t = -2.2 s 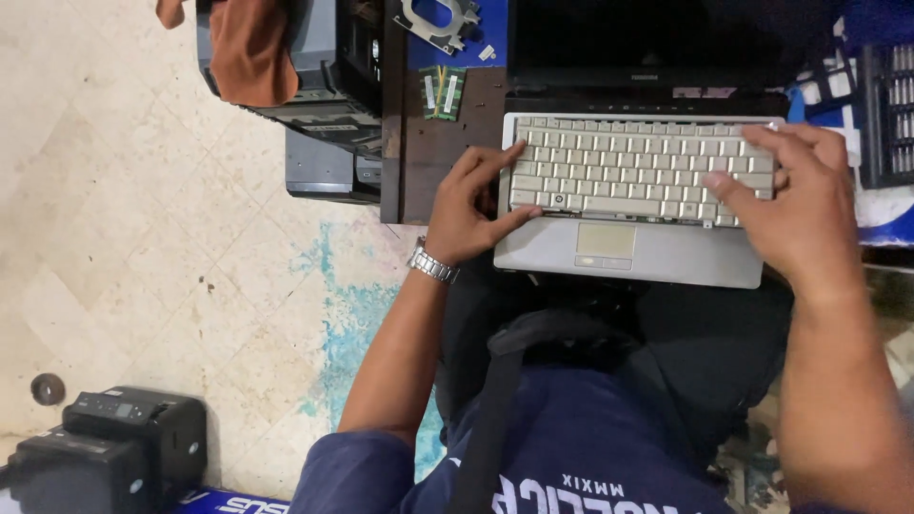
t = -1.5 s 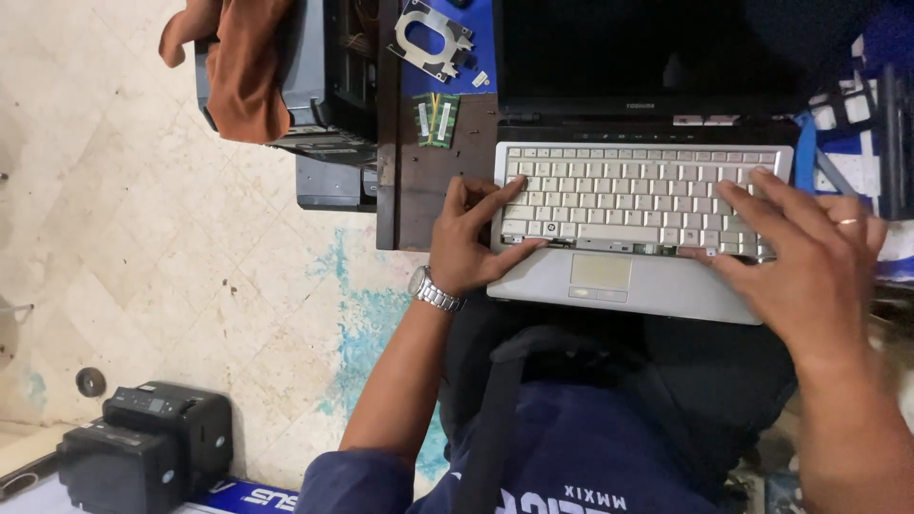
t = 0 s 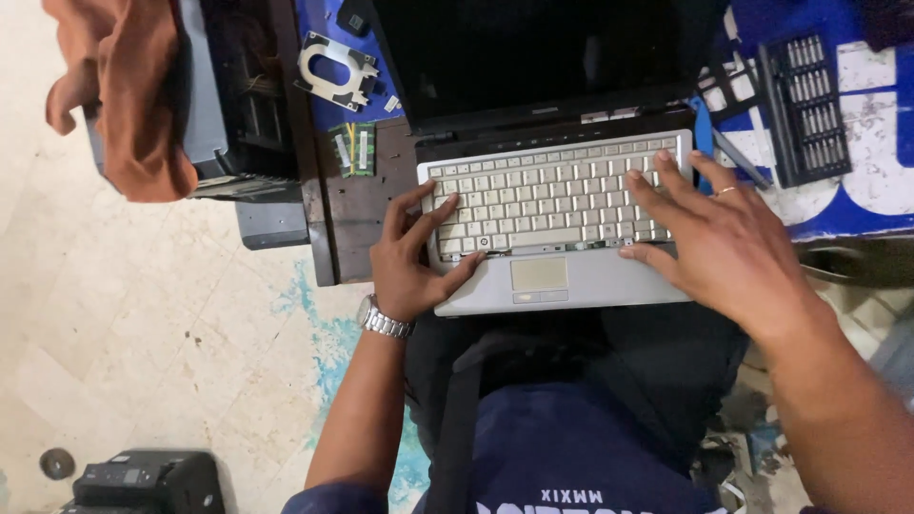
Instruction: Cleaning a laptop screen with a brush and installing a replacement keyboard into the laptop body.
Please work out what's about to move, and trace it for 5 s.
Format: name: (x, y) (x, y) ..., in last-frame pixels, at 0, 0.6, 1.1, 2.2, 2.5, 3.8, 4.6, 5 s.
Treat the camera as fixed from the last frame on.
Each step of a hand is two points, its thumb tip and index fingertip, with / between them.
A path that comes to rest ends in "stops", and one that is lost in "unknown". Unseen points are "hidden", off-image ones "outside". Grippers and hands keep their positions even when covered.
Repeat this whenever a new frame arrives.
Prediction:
left hand: (483, 255)/(456, 203) (515, 275)/(492, 198) (501, 316)/(525, 216) (503, 319)/(483, 204) (508, 319)/(482, 206) (509, 292)/(463, 216) (426, 202)/(407, 178) (413, 193)/(401, 171)
right hand: (630, 256)/(633, 176) (610, 260)/(633, 180) (604, 322)/(596, 209) (605, 303)/(590, 212) (608, 302)/(590, 210) (604, 292)/(642, 193) (461, 199)/(480, 191) (435, 181)/(465, 181)

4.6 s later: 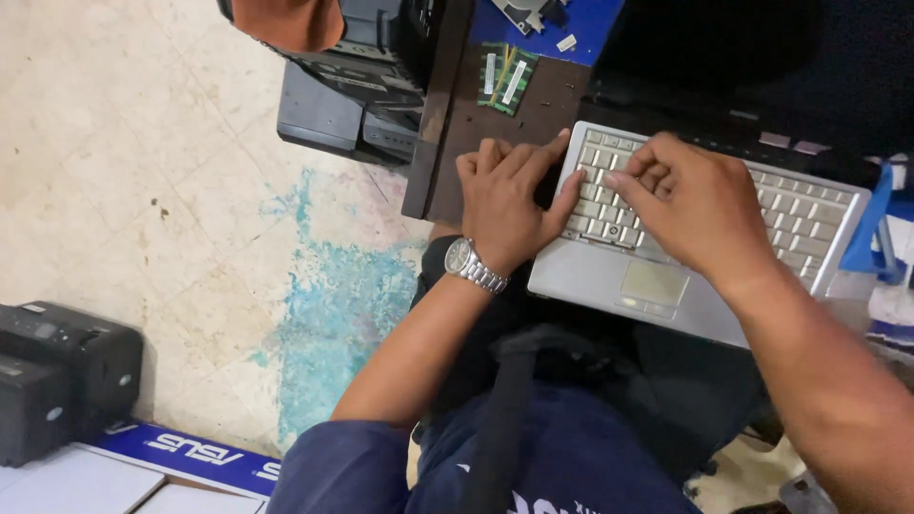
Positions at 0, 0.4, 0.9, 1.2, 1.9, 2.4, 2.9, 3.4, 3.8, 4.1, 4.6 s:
silver precision screwdriver: (877, 241) (877, 241) (877, 241) (877, 241) (877, 241) (877, 241) (877, 241) (877, 241) (877, 241) (890, 237) (892, 213)
left hand: (581, 173)/(567, 138) (569, 157)/(562, 127) (559, 189)/(557, 129) (559, 202)/(561, 132) (539, 197)/(563, 137) (556, 185)/(573, 134) (717, 262)/(806, 249) (724, 290)/(836, 246) (700, 315)/(779, 252) (596, 304)/(625, 204) (609, 311)/(633, 231)
right hand: (610, 182)/(632, 181) (584, 152)/(626, 165) (592, 172)/(615, 173) (579, 186)/(615, 195) (563, 220)/(596, 184) (657, 268)/(670, 271) (798, 271)/(839, 264) (795, 272)/(823, 249) (899, 272)/outside (888, 261)/outside (899, 256)/outside

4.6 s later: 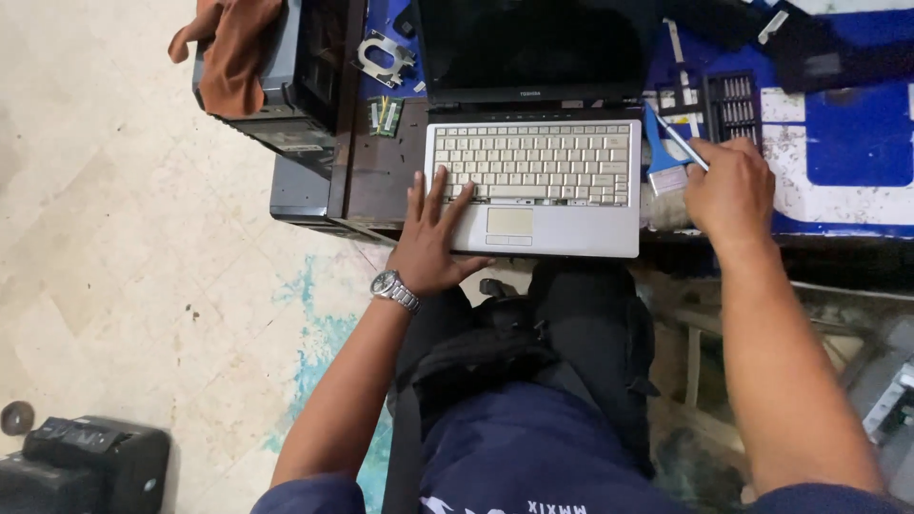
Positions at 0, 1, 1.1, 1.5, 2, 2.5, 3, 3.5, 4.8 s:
silver precision screwdriver: (681, 144) (606, 229) (581, 242) (613, 219) (592, 196) (617, 198) (622, 194) (619, 183) (601, 200)
left hand: (492, 262)/(470, 184) (512, 243)/(508, 190) (532, 242)/(539, 198) (540, 230)/(543, 216) (516, 208)/(520, 199) (432, 177)/(429, 161) (379, 177)/(380, 177) (385, 176)/(386, 175) (522, 214)/(516, 186)
right hand: (695, 171)/(694, 142) (616, 234)/(616, 222) (580, 245)/(582, 232) (626, 213)/(609, 209) (576, 192)/(591, 189) (632, 191)/(633, 184) (629, 186)/(637, 181) (611, 177)/(619, 175) (594, 203)/(603, 191)

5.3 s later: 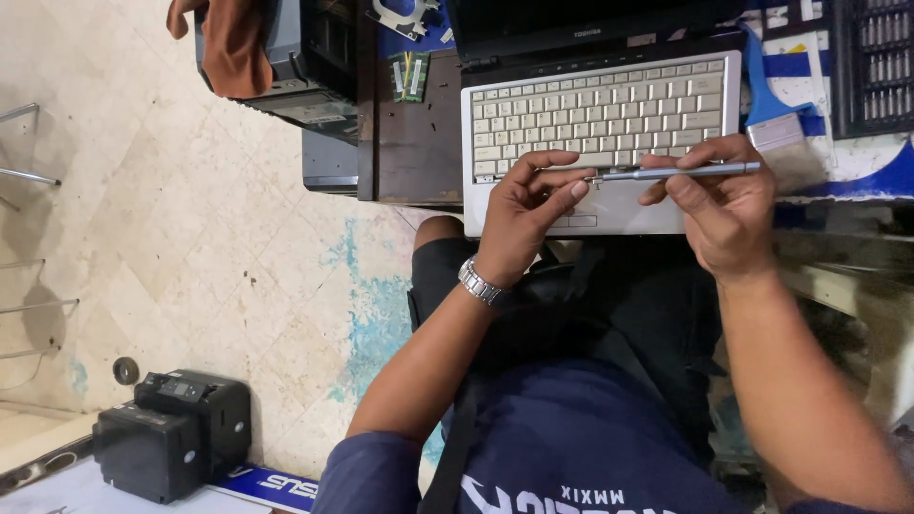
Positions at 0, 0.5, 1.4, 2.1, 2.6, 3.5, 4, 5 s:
silver precision screwdriver: (677, 173) (672, 184) (668, 191) (667, 191) (668, 192) (666, 185) (665, 168) (725, 146)
left hand: (581, 191)/(574, 162) (578, 193)/(570, 169) (571, 193)/(563, 164) (576, 193)/(569, 175) (577, 196)/(577, 178) (578, 203)/(574, 188) (584, 201)/(584, 187) (624, 264)/(645, 165)
right hand: (672, 178)/(686, 164) (669, 196)/(680, 187) (668, 204)/(679, 198) (666, 204)/(677, 199) (665, 203)/(678, 197) (661, 187)/(673, 173) (652, 165)/(660, 164) (768, 131)/(794, 87)

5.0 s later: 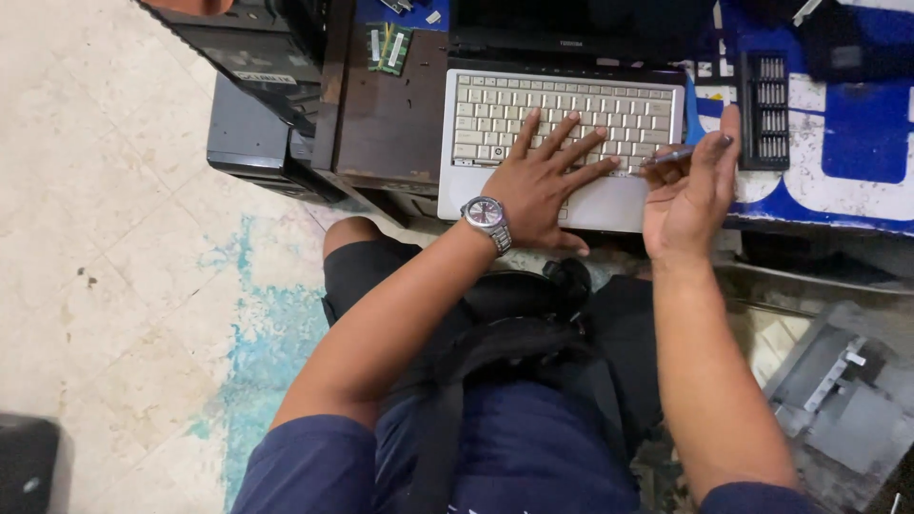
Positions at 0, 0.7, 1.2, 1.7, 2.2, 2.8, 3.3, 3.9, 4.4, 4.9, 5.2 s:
silver precision screwdriver: (683, 153) (702, 157) (704, 150) (697, 161) (705, 162) (714, 160) (710, 159) (686, 160) (676, 154) stops
left hand: (590, 253)/(617, 162) (570, 246)/(625, 163) (569, 247)/(624, 161) (573, 251)/(626, 165) (575, 250)/(626, 165) (568, 244)/(626, 157) (592, 251)/(632, 154) (578, 245)/(639, 154) (573, 243)/(634, 157) (573, 244)/(636, 156) (589, 252)/(632, 157)
right hand: (727, 138)/(733, 112) (699, 148)/(786, 118) (711, 141)/(783, 113) (707, 150)/(773, 123) (706, 155)/(781, 129) (716, 155)/(794, 134) (704, 153)/(781, 129) (673, 153)/(740, 123) (661, 135)/(681, 98) (682, 124)/(686, 92) (679, 133)/(706, 100)

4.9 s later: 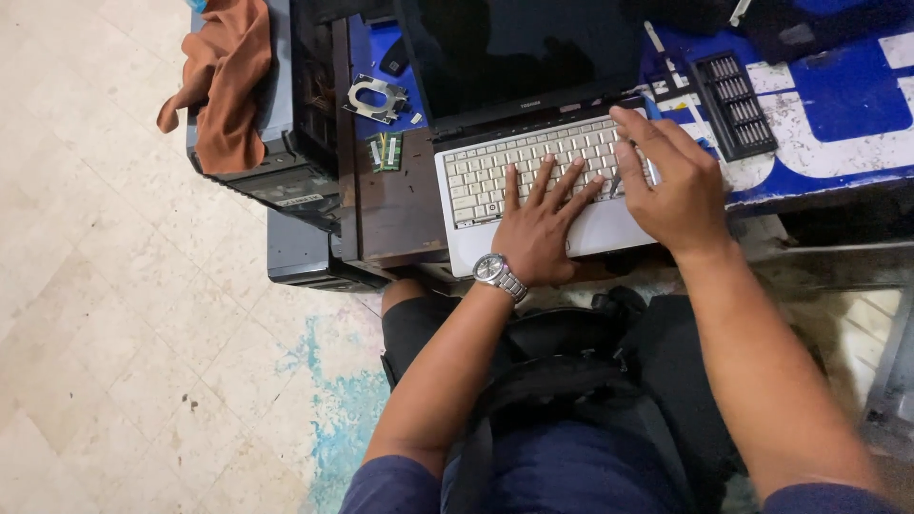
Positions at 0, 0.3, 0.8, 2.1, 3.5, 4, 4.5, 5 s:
silver precision screwdriver: (621, 166) (629, 169) (624, 167) (658, 170) (668, 163) (674, 175) (649, 188) (639, 193)
left hand: (576, 269)/(604, 176) (595, 272)/(602, 177) (604, 275)/(601, 177) (597, 273)/(600, 179) (584, 271)/(596, 182) (587, 206)/(596, 197) (588, 197)/(587, 188) (585, 189)/(594, 178)
right hand: (619, 140)/(609, 115) (623, 148)/(632, 115) (633, 145)/(623, 110) (655, 160)/(678, 124) (673, 150)/(698, 140) (699, 166)/(715, 175) (664, 178)/(687, 180) (643, 185)/(666, 189)

